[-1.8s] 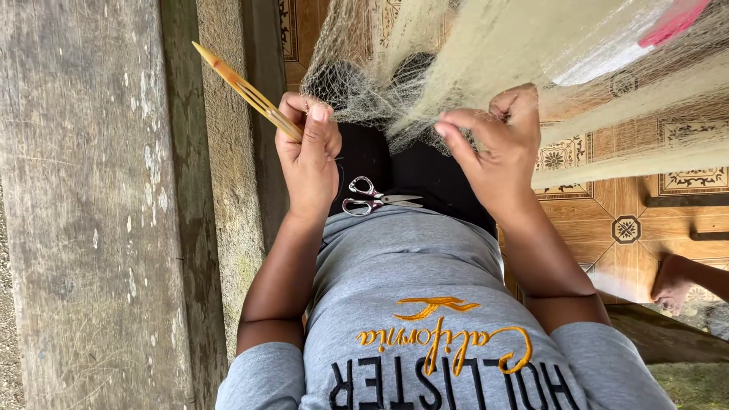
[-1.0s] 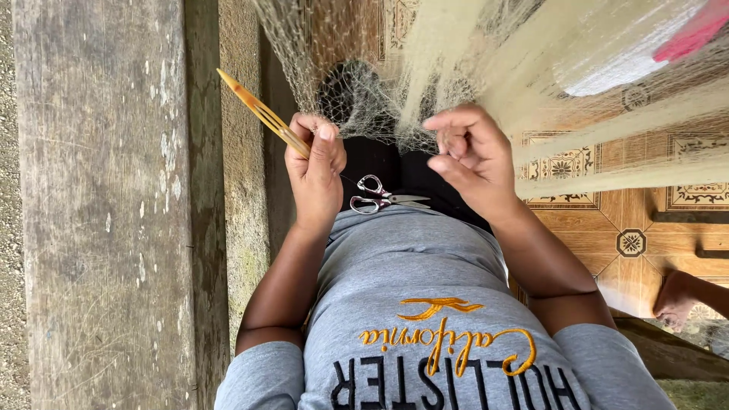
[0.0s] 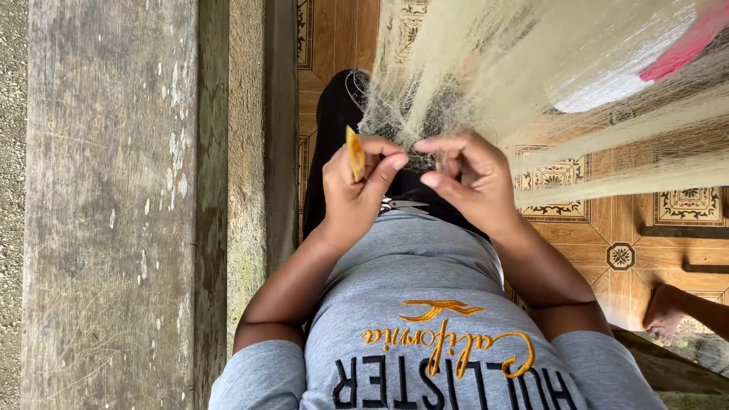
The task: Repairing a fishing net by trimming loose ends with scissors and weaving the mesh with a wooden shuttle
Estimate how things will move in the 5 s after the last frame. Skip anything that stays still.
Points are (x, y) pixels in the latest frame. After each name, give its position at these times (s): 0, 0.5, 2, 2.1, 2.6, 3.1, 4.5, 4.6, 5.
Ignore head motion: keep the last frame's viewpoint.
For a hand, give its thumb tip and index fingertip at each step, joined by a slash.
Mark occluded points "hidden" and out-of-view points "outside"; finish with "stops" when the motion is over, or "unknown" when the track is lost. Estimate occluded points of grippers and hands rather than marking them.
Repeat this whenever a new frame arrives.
yellow wooden netting shuttle: (357, 159) (341, 133) (359, 117) (349, 120) (301, 82) (289, 87) (294, 85) (294, 83) (300, 81)
pale nylon fishing net: (439, 91) (433, 92) (439, 89) (439, 87) (440, 82) (434, 81) (430, 74) stops
left hand: (408, 156)/(402, 152) (381, 145)/(385, 154) (395, 152)/(396, 132) (403, 167)/(392, 125) (359, 105)/(356, 108) (343, 111)/(347, 116) (342, 111)/(351, 116) (343, 110)/(351, 115) (348, 111)/(347, 121)
right hand: (422, 177)/(424, 150) (464, 139)/(452, 145) (457, 140)/(462, 133) (476, 119)/(482, 115) (513, 91)/(520, 85) (493, 125)/(543, 94) (424, 130)/(427, 111) (420, 128)/(421, 110) (427, 124)/(426, 98)

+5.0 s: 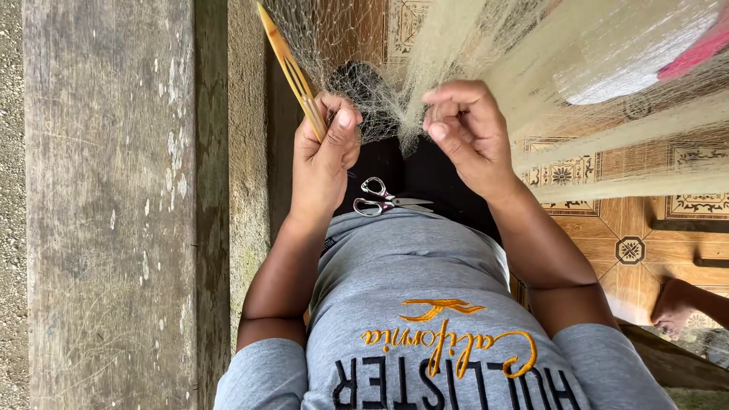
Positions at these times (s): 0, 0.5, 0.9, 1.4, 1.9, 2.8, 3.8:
yellow wooden netting shuttle: (297, 82) (301, 73) (301, 70) (315, 69) (360, 126) (370, 171) (411, 177)
pale nylon fishing net: (433, 71) (436, 72) (437, 71) (439, 69) (445, 66) (443, 68) (454, 59)
left hand: (348, 111)/(348, 121) (349, 106)/(349, 119) (350, 104)/(350, 116) (358, 99)/(366, 107) (374, 128)/(373, 96) (367, 183)/(357, 162) (382, 215)/(392, 197)
right hand: (431, 124)/(430, 97) (445, 106)/(472, 83) (454, 109)/(436, 107) (438, 127)/(420, 118) (429, 123)/(428, 124) (465, 101)/(457, 109) (451, 110)/(445, 115)

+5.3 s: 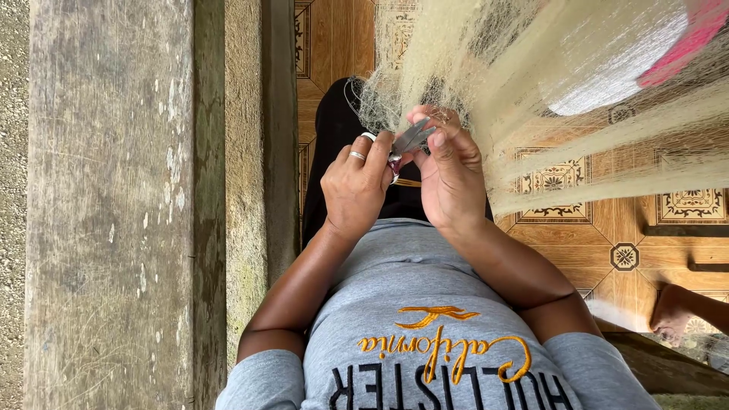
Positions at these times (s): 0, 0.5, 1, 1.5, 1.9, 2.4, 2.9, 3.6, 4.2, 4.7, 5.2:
yellow wooden netting shuttle: (403, 182) (403, 182) (403, 182) (403, 182) (403, 182) (403, 182) (401, 182) (443, 152) (449, 143) (379, 165) (375, 133)
small metal scissors: (395, 150) (391, 144) (390, 144) (398, 153) (395, 153) (414, 218) stops
pale nylon fishing net: (444, 74) (445, 73) (444, 73) (443, 74) (441, 74) (430, 78) (434, 86) stops
left hand: (393, 154)/(391, 135) (378, 146)/(384, 130) (380, 147)/(387, 130) (398, 157)/(398, 136) (402, 160)/(394, 137) (402, 229)/(401, 215) (387, 176)/(391, 174) (434, 180)/(441, 183) (369, 194)/(369, 178) (389, 166)/(394, 145) (421, 156)/(408, 127)
right hand: (435, 131)/(420, 123) (429, 126)/(414, 111) (426, 127)/(412, 114) (427, 131)/(411, 118) (430, 129)/(414, 114) (474, 96)/(454, 92) (488, 92)/(467, 90) (446, 149)/(446, 141) (450, 132)/(450, 130) (456, 141)/(433, 135) (458, 136)/(421, 140)

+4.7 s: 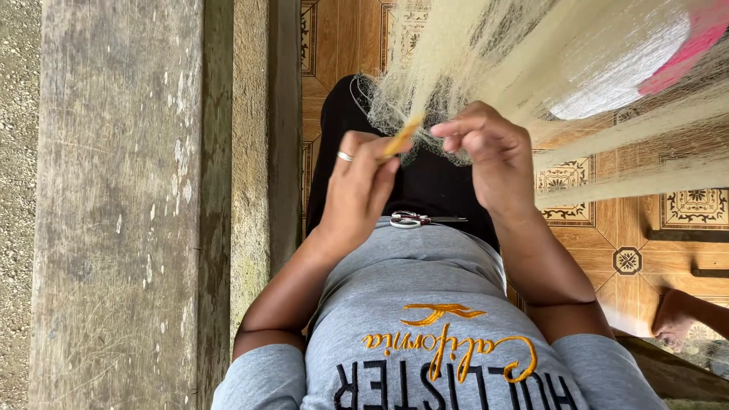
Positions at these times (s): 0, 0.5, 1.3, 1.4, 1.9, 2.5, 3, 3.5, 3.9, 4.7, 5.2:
yellow wooden netting shuttle: (393, 146) (388, 118) (328, 125) (341, 121) (360, 95) (357, 107) (353, 110) (364, 118) (387, 140) (374, 146) (376, 137)
pale nylon fishing net: (439, 77) (440, 83) (430, 90) (432, 92) (439, 90) (436, 93) (439, 86) (436, 91) stops
left hand: (395, 161)/(400, 139) (426, 151)/(414, 122) (355, 139)/(348, 142) (360, 135)/(354, 141) (369, 106)/(362, 116) (365, 115)/(365, 121) (365, 117)/(360, 126) (373, 129)/(373, 133) (401, 154)/(405, 144) (412, 171)/(410, 162) (407, 165)/(409, 164)
right hand: (462, 136)/(439, 130) (464, 131)/(427, 135) (452, 144)/(462, 114) (441, 150)/(453, 124) (481, 106)/(484, 102) (468, 147)/(463, 153) (459, 134)/(421, 107) (455, 147)/(436, 163) (437, 150)/(427, 170) (435, 150)/(422, 165) (430, 157)/(421, 159)

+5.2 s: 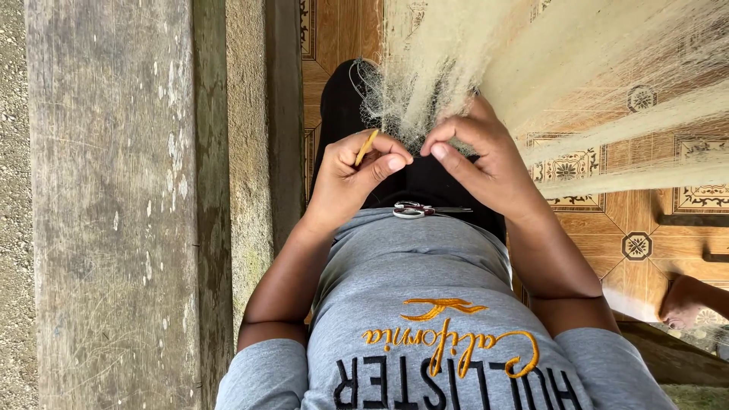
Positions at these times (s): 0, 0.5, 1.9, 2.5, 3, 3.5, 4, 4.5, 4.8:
yellow wooden netting shuttle: (364, 149) (371, 158) (375, 153) (373, 153) (372, 154) (373, 149) (366, 144) (354, 140) (361, 126)
left hand: (409, 158)/(412, 156) (409, 166)/(409, 159) (403, 146)/(415, 129) (398, 142)/(417, 137) (419, 163)/(415, 149) (417, 156)/(417, 151) (414, 150)/(412, 142) (375, 128)/(373, 106) (388, 107)/(388, 109)
right hand: (434, 149)/(424, 151) (433, 142)/(426, 138) (451, 152)/(448, 143) (432, 155)/(429, 148) (420, 158)/(417, 151) (417, 152)/(415, 129) (427, 139)/(428, 127) (453, 147)/(451, 141) (469, 141)/(466, 135)

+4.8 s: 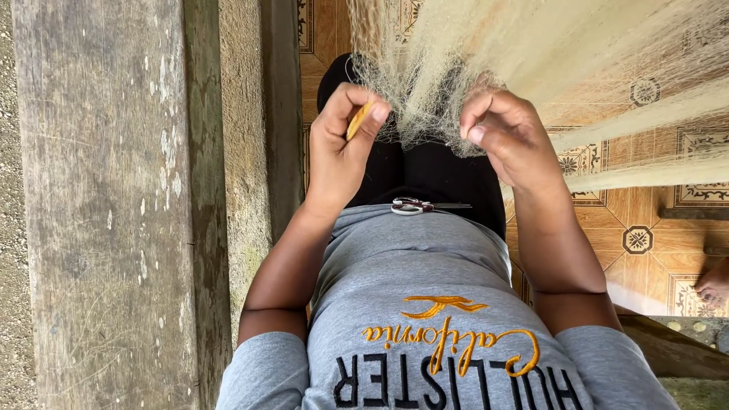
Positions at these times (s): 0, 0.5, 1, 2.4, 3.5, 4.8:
yellow wooden netting shuttle: (357, 122) (358, 97) (328, 98) (310, 98) (310, 117) (303, 121)
pale nylon fishing net: (435, 74) (438, 74) (436, 66) (442, 56) (416, 81) (398, 84)
left hand: (384, 102)/(384, 104) (383, 84)/(385, 97) (358, 84)/(358, 96) (340, 87)/(342, 97) (339, 104)/(342, 113) (334, 109)/(334, 119)
right hand: (468, 136)/(465, 130) (458, 121)/(459, 123) (430, 130)/(430, 132) (432, 122)/(430, 120) (435, 157)/(427, 158) (425, 128)/(429, 127)

